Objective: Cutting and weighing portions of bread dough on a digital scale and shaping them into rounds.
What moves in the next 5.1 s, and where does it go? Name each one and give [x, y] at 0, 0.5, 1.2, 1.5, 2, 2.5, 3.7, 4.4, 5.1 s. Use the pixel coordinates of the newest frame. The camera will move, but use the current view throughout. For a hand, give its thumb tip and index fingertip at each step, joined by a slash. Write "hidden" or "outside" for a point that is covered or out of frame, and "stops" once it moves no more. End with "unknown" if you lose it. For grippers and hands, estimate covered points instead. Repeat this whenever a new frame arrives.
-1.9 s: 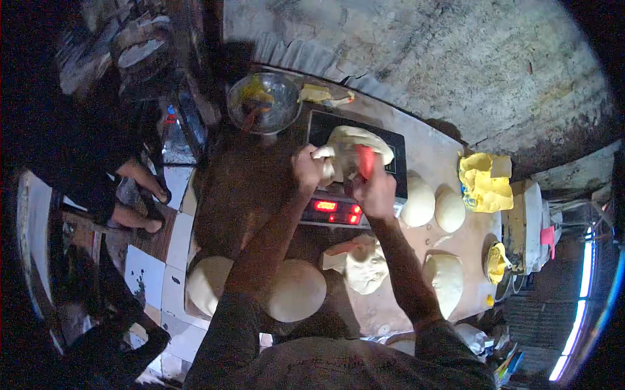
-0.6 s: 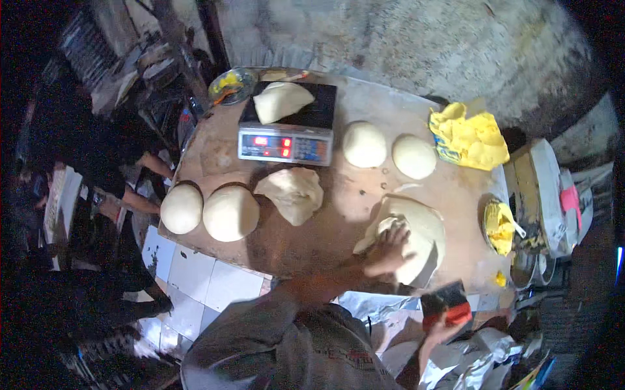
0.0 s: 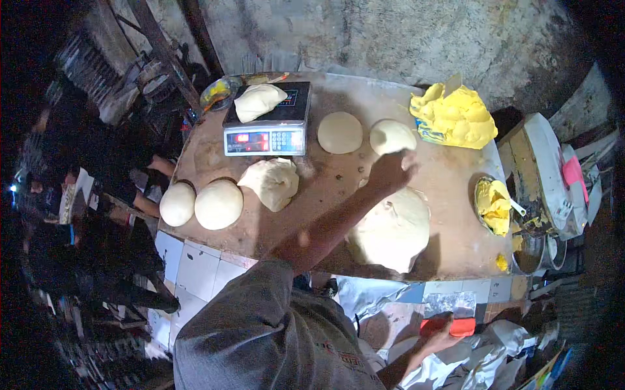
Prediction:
red-handled dough scraper: [449, 315] [394, 247] [312, 205] [313, 201] [346, 199] [424, 282] [322, 223] [318, 229] [318, 229]
small dough scrap: [362, 219] [362, 219] [314, 226] [200, 111] [252, 87] hidden hidden hidden hidden
left hand: [418, 168]/[412, 158] [363, 228]/[362, 208] [314, 228]/[316, 223] [212, 120]/[204, 114] [245, 89]/[246, 87] [268, 118]/[263, 119] [234, 163]/[238, 157] [233, 167]/[238, 167] [197, 217]/[201, 218]
right hand: [453, 317]/[467, 322] [397, 258]/[420, 246] [308, 210]/[317, 200] [316, 206]/[325, 194] [350, 208]/[356, 200] [419, 271]/[439, 261] [333, 225]/[342, 214] [291, 131]/[300, 130] [245, 201]/[250, 200]

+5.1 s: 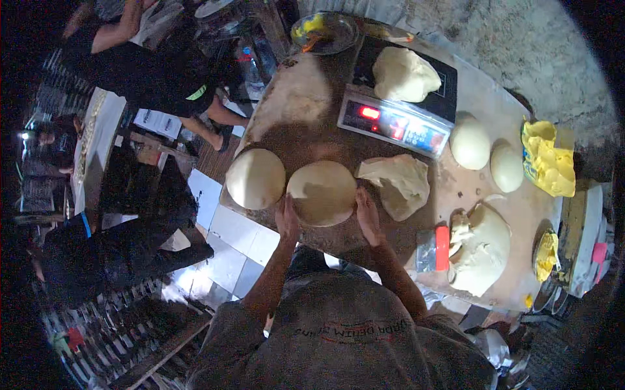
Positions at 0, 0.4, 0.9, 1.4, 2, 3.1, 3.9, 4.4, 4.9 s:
smooth round dough ball: [322, 194] [333, 188] [327, 221] [328, 226] [364, 245] [337, 235] [306, 120] [292, 81] [292, 81]
left hand: [286, 198]/[284, 193] [327, 196]/[319, 200] [315, 210]/[312, 201] [299, 236]/[299, 226] [362, 232]/[354, 218] [335, 211]/[335, 204] [259, 107]/[270, 93] [320, 134]/[322, 133] [405, 160]/[389, 134]
right hand: [357, 192]/[357, 187] [342, 192]/[351, 186] [345, 218]/[367, 199] [352, 221]/[357, 204] [372, 227]/[374, 219] [349, 214]/[348, 207] [308, 110]/[332, 85] [456, 191]/[458, 190] [400, 172]/[397, 172]

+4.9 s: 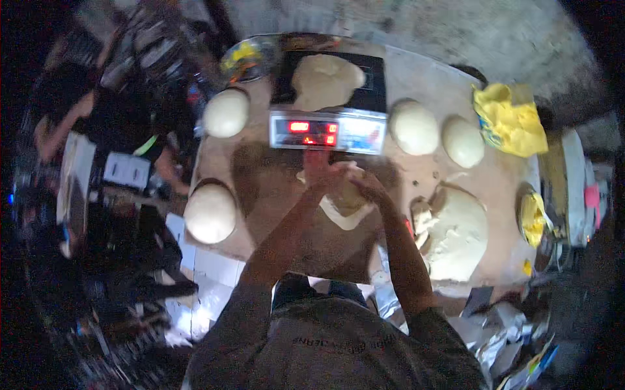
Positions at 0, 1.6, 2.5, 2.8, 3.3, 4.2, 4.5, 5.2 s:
folded dough portion: [342, 199] [325, 231] [293, 236] [290, 251] [321, 244] [295, 199] [282, 253] [312, 243]
left hand: [351, 163]/[331, 142] [294, 241]/[300, 230] [287, 216]/[284, 206] [297, 253]/[306, 232] [307, 258]/[315, 247] [290, 186]/[293, 185] [278, 233]/[281, 233] [291, 249]/[301, 239]
right hand: [349, 177]/[348, 177] [345, 236]/[353, 220] [295, 223]/[298, 206] [308, 245]/[296, 235] [321, 276]/[323, 254] [298, 182]/[301, 180] [278, 241]/[281, 234] [322, 255]/[329, 248]

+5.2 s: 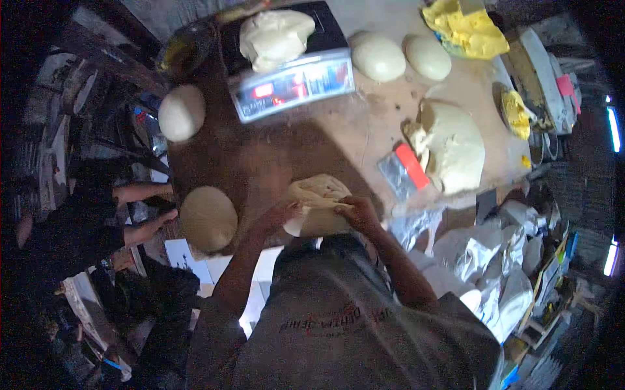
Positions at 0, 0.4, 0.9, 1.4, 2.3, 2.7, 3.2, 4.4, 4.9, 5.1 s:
folded dough portion: [318, 205] [303, 157] [301, 149] [286, 230] [304, 164] [306, 161] [312, 180] [339, 193] [292, 198] [299, 179]
left hand: [301, 220]/[306, 207] [270, 129]/[255, 122] [300, 137]/[291, 134] [264, 215]/[276, 213] [270, 138]/[273, 143] [301, 133]/[302, 136] [284, 155]/[292, 149] [345, 155]/[345, 148] [294, 165]/[294, 168] [272, 172]/[273, 166]
right hand: [335, 212]/[337, 203] [349, 124]/[354, 121] [311, 147]/[314, 138] [280, 205]/[281, 204] [305, 148]/[305, 130] [309, 136]/[308, 128] [321, 147]/[323, 139] [375, 184]/[374, 170] [307, 180]/[311, 166] [300, 153]/[291, 139]

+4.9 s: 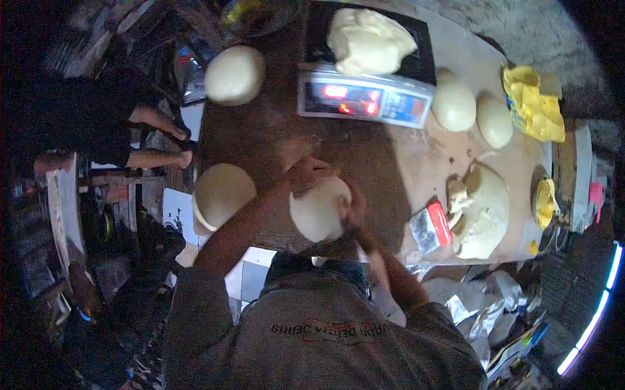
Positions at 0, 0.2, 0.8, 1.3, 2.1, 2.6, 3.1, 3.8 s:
lumpy dough portion: [369, 42] [369, 42] [369, 42] [369, 42] [369, 42] [369, 42] [355, 38] [482, 23]
folded dough portion: [319, 209] [336, 195] [339, 230] [341, 210] [296, 150] stops
left hand: [333, 175]/[330, 176] [308, 174]/[309, 166] [316, 202]/[314, 193] [301, 202]/[312, 191] [339, 161]/[337, 154] [343, 118]/[349, 111] [294, 94]/[295, 90] [384, 61]/[359, 24]
right hand: [340, 195]/[347, 180] [346, 168]/[341, 149] [350, 209]/[347, 198] [372, 190]/[357, 185] [423, 174]/[424, 172] [400, 126]/[405, 107] [339, 40]/[351, 24] [506, 12]/outside

